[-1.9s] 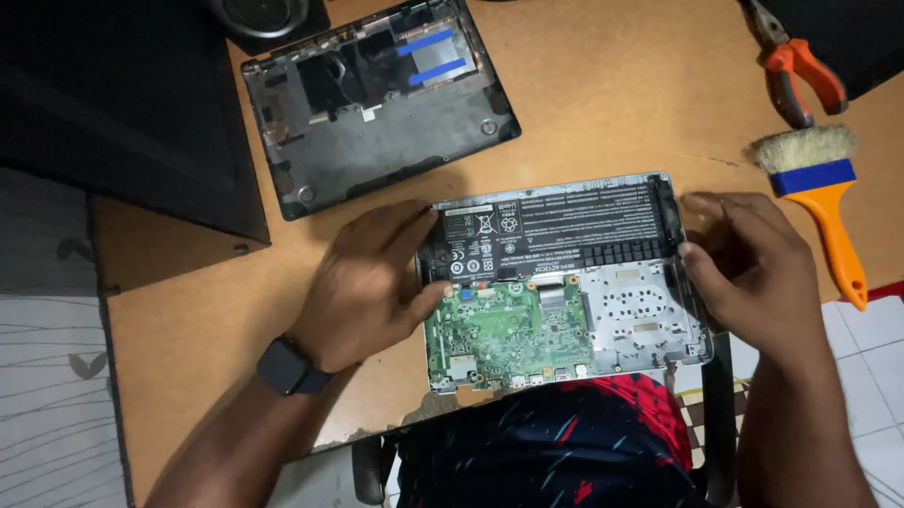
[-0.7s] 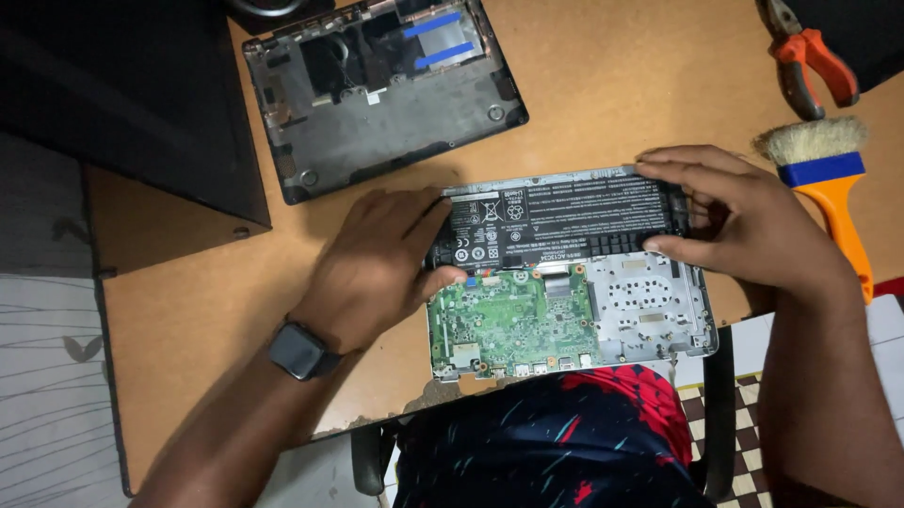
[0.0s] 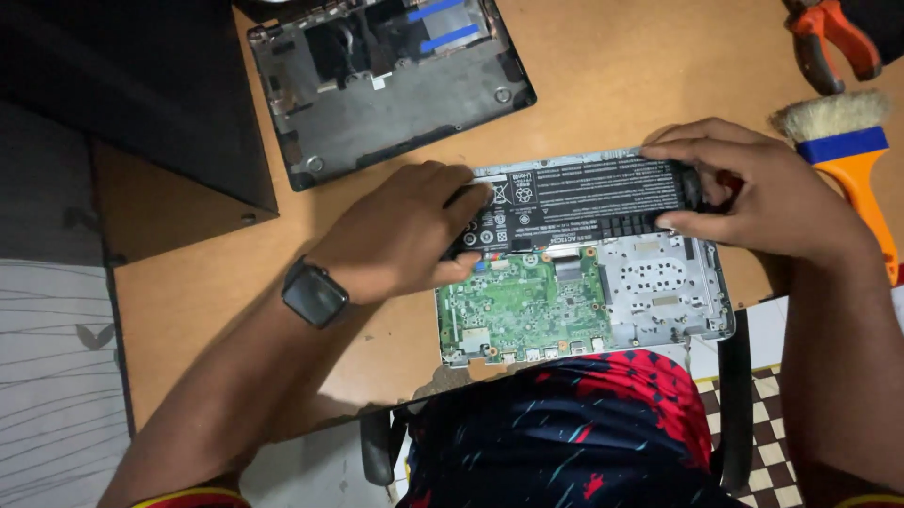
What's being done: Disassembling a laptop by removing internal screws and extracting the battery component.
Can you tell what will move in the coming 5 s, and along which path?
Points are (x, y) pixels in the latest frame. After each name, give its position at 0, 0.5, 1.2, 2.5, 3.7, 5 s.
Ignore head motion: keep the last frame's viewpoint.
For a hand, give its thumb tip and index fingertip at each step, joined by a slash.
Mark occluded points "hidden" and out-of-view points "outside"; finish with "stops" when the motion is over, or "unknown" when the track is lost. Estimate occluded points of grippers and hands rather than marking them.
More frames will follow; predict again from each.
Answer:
small red screwdriver: hidden (732, 97) (765, 116) (822, 167) (773, 186) (786, 209)
left hand: (477, 263)/(484, 193) (474, 276)/(512, 249) (518, 266)/(522, 249) (502, 243)/(480, 158) (471, 238)/(459, 185) (453, 216)/(452, 180)
right hand: (667, 225)/(645, 156) (737, 111)/(729, 63) (775, 106)/(775, 109) (840, 184)/(817, 132) (766, 188)/(781, 177) (774, 203)/(782, 187)

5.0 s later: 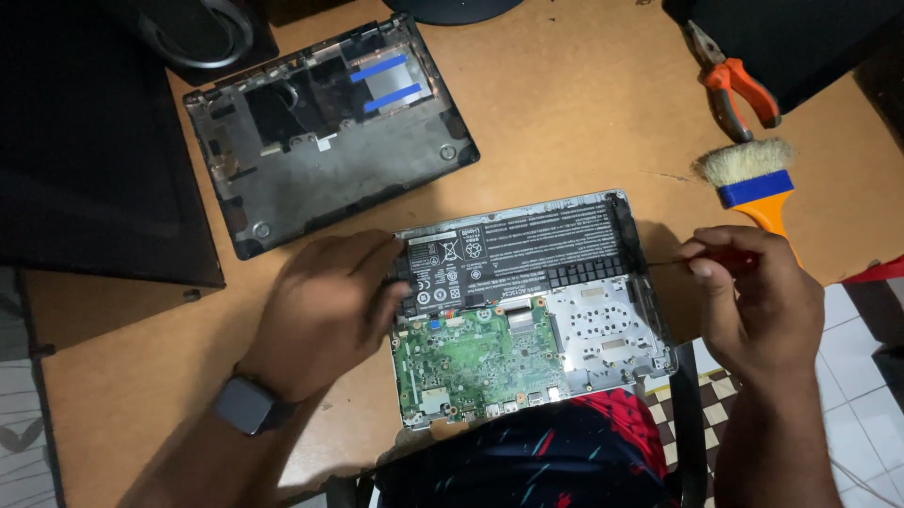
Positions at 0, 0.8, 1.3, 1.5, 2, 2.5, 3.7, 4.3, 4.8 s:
small red screwdriver: (713, 261) (693, 263) (695, 266) (716, 263) stops
left hand: (404, 285)/(402, 246) (374, 297)/(391, 244) (368, 297)/(390, 244) (372, 296)/(390, 243) (381, 295)/(393, 243) (372, 296)/(391, 243) (368, 299)/(392, 244) stops
right hand: (702, 256)/(709, 240) (660, 270)/(676, 248) (660, 259)/(687, 264) (689, 254)/(702, 261) (681, 262)/(699, 261) (678, 262)/(699, 259) (687, 263)/(697, 261) (694, 265)/(698, 261) (687, 267)/(693, 261)

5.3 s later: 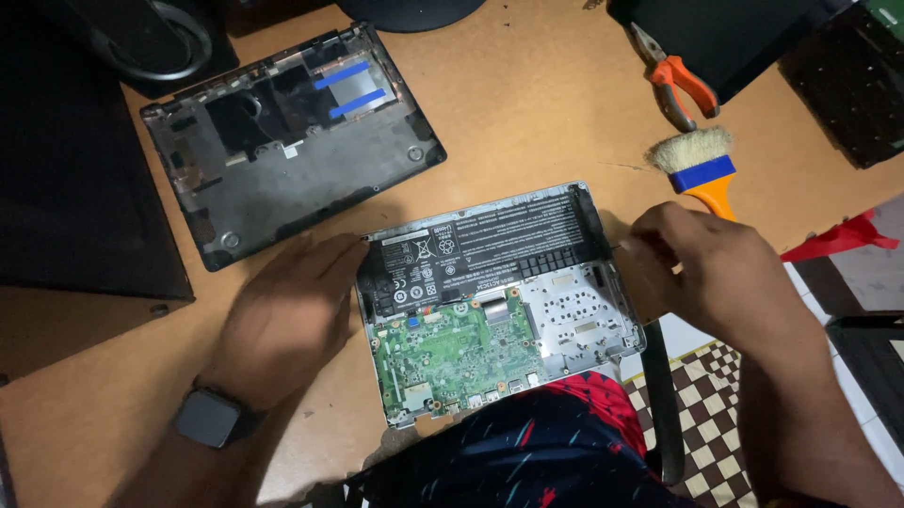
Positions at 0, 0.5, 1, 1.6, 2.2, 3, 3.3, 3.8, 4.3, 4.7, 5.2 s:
small red screwdriver: (657, 237) (650, 235) (643, 234) (625, 235) (652, 222) (638, 225) (639, 230) (646, 229) (657, 226) (660, 231) (681, 226)
left hand: (342, 299)/(364, 246) (455, 222)/(510, 194) (561, 232)/(539, 235) (551, 229)/(531, 256) (610, 241)/(597, 259) (613, 249)/(588, 251) (613, 250)/(600, 254) (608, 242)/(604, 253) (609, 246)/(602, 251) (605, 246)/(596, 253) (593, 239)/(603, 249)
right hand: (633, 251)/(649, 241) (639, 291)/(618, 273) (627, 244)/(666, 237) (652, 274)/(625, 235) (631, 239)/(661, 195) (645, 231)/(645, 196) (629, 238)/(638, 202) (638, 226)/(651, 199) (654, 228)/(669, 194) (663, 230)/(663, 205) (695, 222)/(697, 203)

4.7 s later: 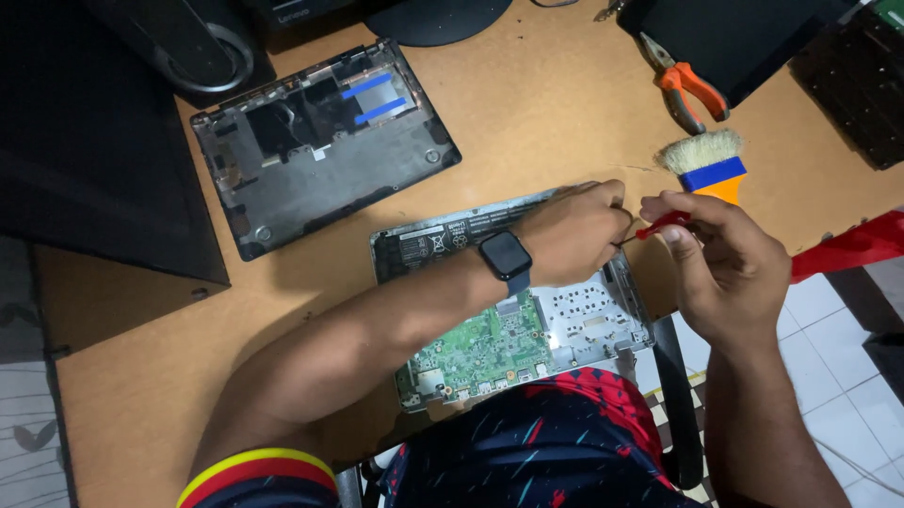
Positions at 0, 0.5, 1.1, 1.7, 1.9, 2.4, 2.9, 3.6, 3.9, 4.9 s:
small red screwdriver: (661, 224) (683, 220) (695, 215) (698, 213) (701, 214) (703, 219) (755, 192) (385, 263) (372, 261) (371, 266)
left hand: (614, 244)/(605, 252) (602, 237)/(612, 247) (619, 230)/(621, 237) (588, 145)/(580, 151) (634, 157)/(624, 150) (617, 141)/(613, 166) (386, 232)/(413, 240) (374, 295)/(393, 285) (372, 288)/(385, 279) (369, 284)/(384, 283)
right hand: (664, 223)/(664, 200) (695, 215)/(697, 198) (715, 209)/(724, 186) (714, 206)/(723, 186) (715, 209)/(721, 188) (720, 209)/(727, 190) (784, 194)/(777, 178) (382, 277)/(376, 257) (368, 275)/(361, 254) (365, 281)/(363, 260)

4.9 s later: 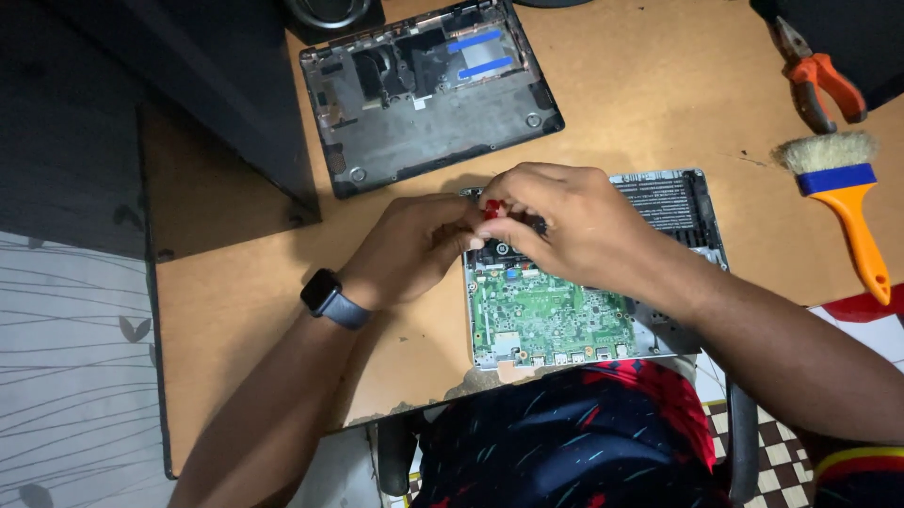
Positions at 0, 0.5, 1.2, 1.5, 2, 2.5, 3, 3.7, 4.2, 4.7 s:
small red screwdriver: (493, 210) (493, 213) (505, 206) (530, 208) (520, 210) (544, 210) (541, 215) (579, 204) (647, 163) hidden
left hand: (475, 233)/(490, 234) (473, 230)/(490, 235) (470, 225)/(487, 224) (446, 236)/(473, 250) (443, 231)/(469, 235) (453, 242)/(475, 246) (461, 250)/(479, 262) (487, 269)/(483, 177) (488, 264)/(476, 160) (482, 263)/(483, 179)
right hand: (484, 225)/(485, 203) (483, 228)/(484, 203) (496, 215)/(494, 202) (527, 219)/(526, 202) (517, 222)/(520, 202) (539, 220)/(539, 203) (537, 228)/(539, 208) (571, 212)/(582, 189) (641, 169)/(622, 145) (646, 267)/(614, 182)

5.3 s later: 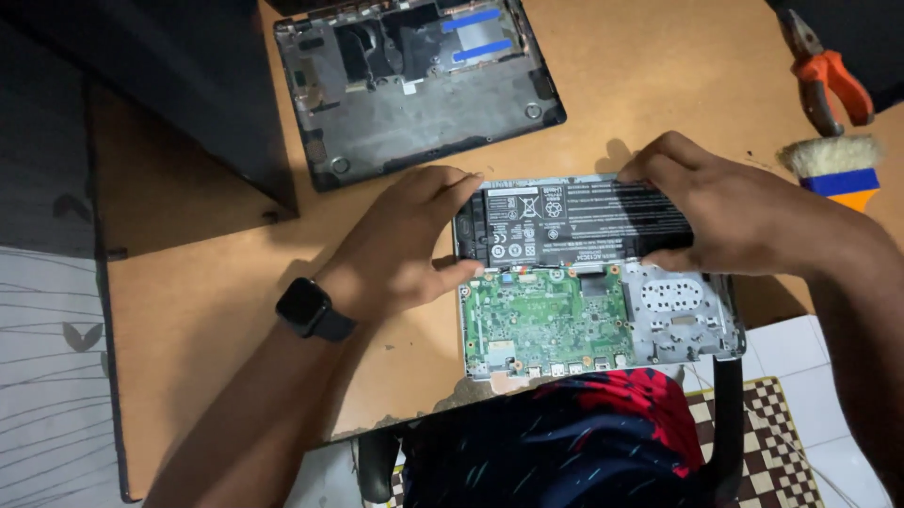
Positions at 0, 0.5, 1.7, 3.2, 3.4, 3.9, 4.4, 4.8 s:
black laptop battery: (590, 222) (602, 223) (617, 222) (819, 112) outside outside (764, 65) (739, 34)
left hand: (479, 267)/(482, 183) (481, 270)/(486, 200) (492, 213)/(492, 203) (484, 249)/(493, 212) (482, 252)/(489, 208) (486, 254)/(485, 218) (494, 254)/(492, 215) (493, 256)/(490, 216)
right hand: (653, 264)/(631, 180) (654, 269)/(643, 178) (662, 168)/(656, 184) (881, 158)/(866, 170) outside outside (800, 77)/(780, 100) (784, 55)/(773, 73)

